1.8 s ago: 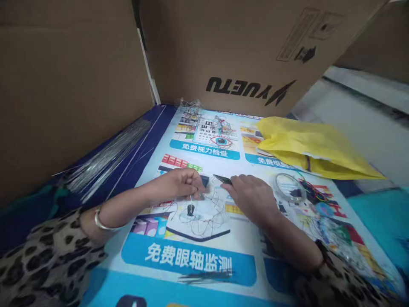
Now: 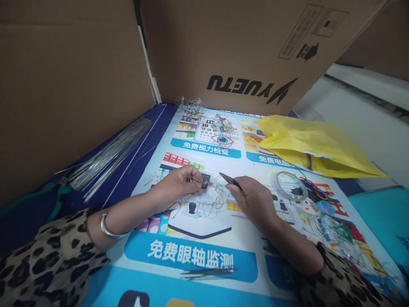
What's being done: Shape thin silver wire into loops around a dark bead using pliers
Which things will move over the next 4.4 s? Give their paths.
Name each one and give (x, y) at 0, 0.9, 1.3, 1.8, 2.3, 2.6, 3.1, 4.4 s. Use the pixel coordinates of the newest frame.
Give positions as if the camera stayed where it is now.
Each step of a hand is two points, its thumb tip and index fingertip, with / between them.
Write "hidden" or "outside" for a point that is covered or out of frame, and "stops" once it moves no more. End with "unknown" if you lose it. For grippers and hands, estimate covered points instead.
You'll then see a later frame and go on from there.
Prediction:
dark needle-nose pliers: (230, 180) (225, 175) (224, 174) (222, 176) (222, 176) (223, 176) (222, 176) (219, 178)
right hand: (228, 186)/(233, 187) (224, 182)/(234, 181) (223, 181)/(234, 180) (222, 183)/(233, 182) (222, 184)/(233, 185) (223, 182)/(234, 184) (222, 183)/(234, 185) (220, 185)/(228, 177)

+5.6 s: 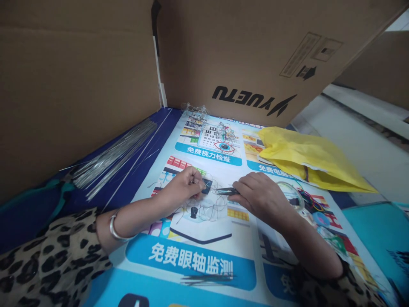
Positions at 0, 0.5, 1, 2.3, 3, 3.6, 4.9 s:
dark needle-nose pliers: (229, 191) (224, 183) (229, 179) (219, 192) (218, 193) (221, 192) (231, 187)
looped silver wire piece: (208, 202) (207, 204) (207, 204) (205, 210) (205, 211) (207, 209) (207, 215)
left hand: (206, 185)/(201, 183) (206, 188)/(203, 185) (208, 186)/(202, 183) (202, 192)/(205, 186) (204, 191)/(204, 187) (206, 189)/(204, 185) (210, 193)/(207, 191)
right hand: (231, 199)/(237, 191) (222, 190)/(231, 186) (227, 186)/(231, 181) (219, 200)/(229, 196) (218, 199)/(229, 198) (220, 198)/(230, 197) (233, 197)/(241, 191)

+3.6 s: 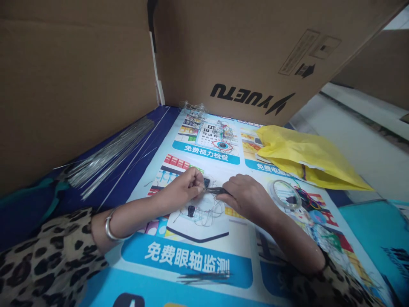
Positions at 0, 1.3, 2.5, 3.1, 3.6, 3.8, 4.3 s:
dark needle-nose pliers: (218, 190) (229, 186) (226, 196) (223, 211) (222, 197) (220, 196) (218, 195)
looped silver wire piece: (204, 207) (204, 214) (203, 214) (202, 219) (202, 217) stops
left hand: (203, 188)/(202, 184) (207, 192)/(204, 189) (207, 190)/(203, 189) (205, 197)/(204, 191) (206, 195)/(203, 189) stops
right hand: (217, 197)/(228, 195) (230, 195)/(238, 190) (227, 202)/(243, 205) (226, 218)/(233, 216) (223, 204)/(234, 203) (220, 201)/(232, 201) (218, 203)/(230, 203)

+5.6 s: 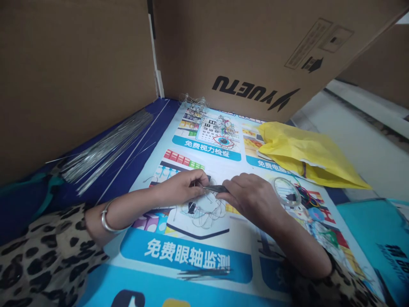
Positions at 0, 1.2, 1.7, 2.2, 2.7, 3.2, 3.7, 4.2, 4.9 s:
dark needle-nose pliers: (218, 188) (218, 190) (214, 191) (212, 193) (211, 193) (211, 194) (214, 191) (219, 189) (215, 193)
left hand: (206, 190)/(205, 190) (204, 183)/(205, 184) (202, 182)/(201, 182) stops
right hand: (219, 196)/(230, 194) (220, 196)/(229, 194) (216, 197)/(226, 195) (214, 199)/(224, 197) (212, 199)/(222, 197) (213, 200)/(222, 199) (215, 198)/(225, 198) (221, 195)/(229, 194) (217, 199)/(227, 199)

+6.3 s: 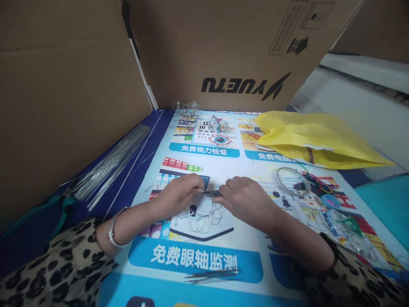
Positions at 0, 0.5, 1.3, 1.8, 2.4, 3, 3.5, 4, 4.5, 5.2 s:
dark needle-nose pliers: (214, 194) (214, 194) (217, 192) (215, 194) (225, 195) (220, 199) (223, 197) (223, 194) (223, 197) (219, 199)
left hand: (199, 188)/(200, 194) (198, 187)/(200, 194) (200, 186)/(200, 192) (200, 188)/(202, 193) (198, 185)/(197, 189) (199, 188)/(198, 190) (199, 186)/(201, 192) (209, 190)/(208, 195) (208, 191)/(202, 195) (205, 193)/(202, 197)
right hand: (215, 199)/(226, 198) (216, 200)/(227, 198) (217, 199)/(227, 196) (216, 201)/(226, 197) (226, 200)/(236, 198) (220, 202)/(230, 202) (226, 202)/(239, 200) (226, 200)/(240, 199) (226, 203)/(241, 201) (223, 204)/(234, 201)

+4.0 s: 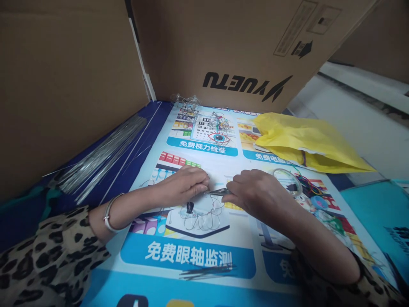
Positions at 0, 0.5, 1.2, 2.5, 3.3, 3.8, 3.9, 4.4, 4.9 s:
dark needle-nose pliers: (221, 192) (221, 195) (217, 197) (217, 199) (221, 201) (221, 202) (221, 202) stops
looped silver wire piece: (201, 211) (201, 214) (200, 217) stops
left hand: (207, 187)/(206, 192) (206, 188)/(200, 193) (203, 190)/(200, 194) (199, 193)/(201, 199) (201, 191)/(204, 194) (198, 194)/(200, 200) (199, 196)/(201, 201) (198, 195)/(207, 195) (200, 194)/(208, 192)
right hand: (224, 198)/(238, 197) (224, 201)/(238, 200) (220, 202)/(231, 199) (221, 205)/(232, 203) (225, 208)/(238, 205) (225, 209)/(238, 206) (225, 209)/(240, 207) (225, 208)/(240, 206) (226, 206)/(240, 203)

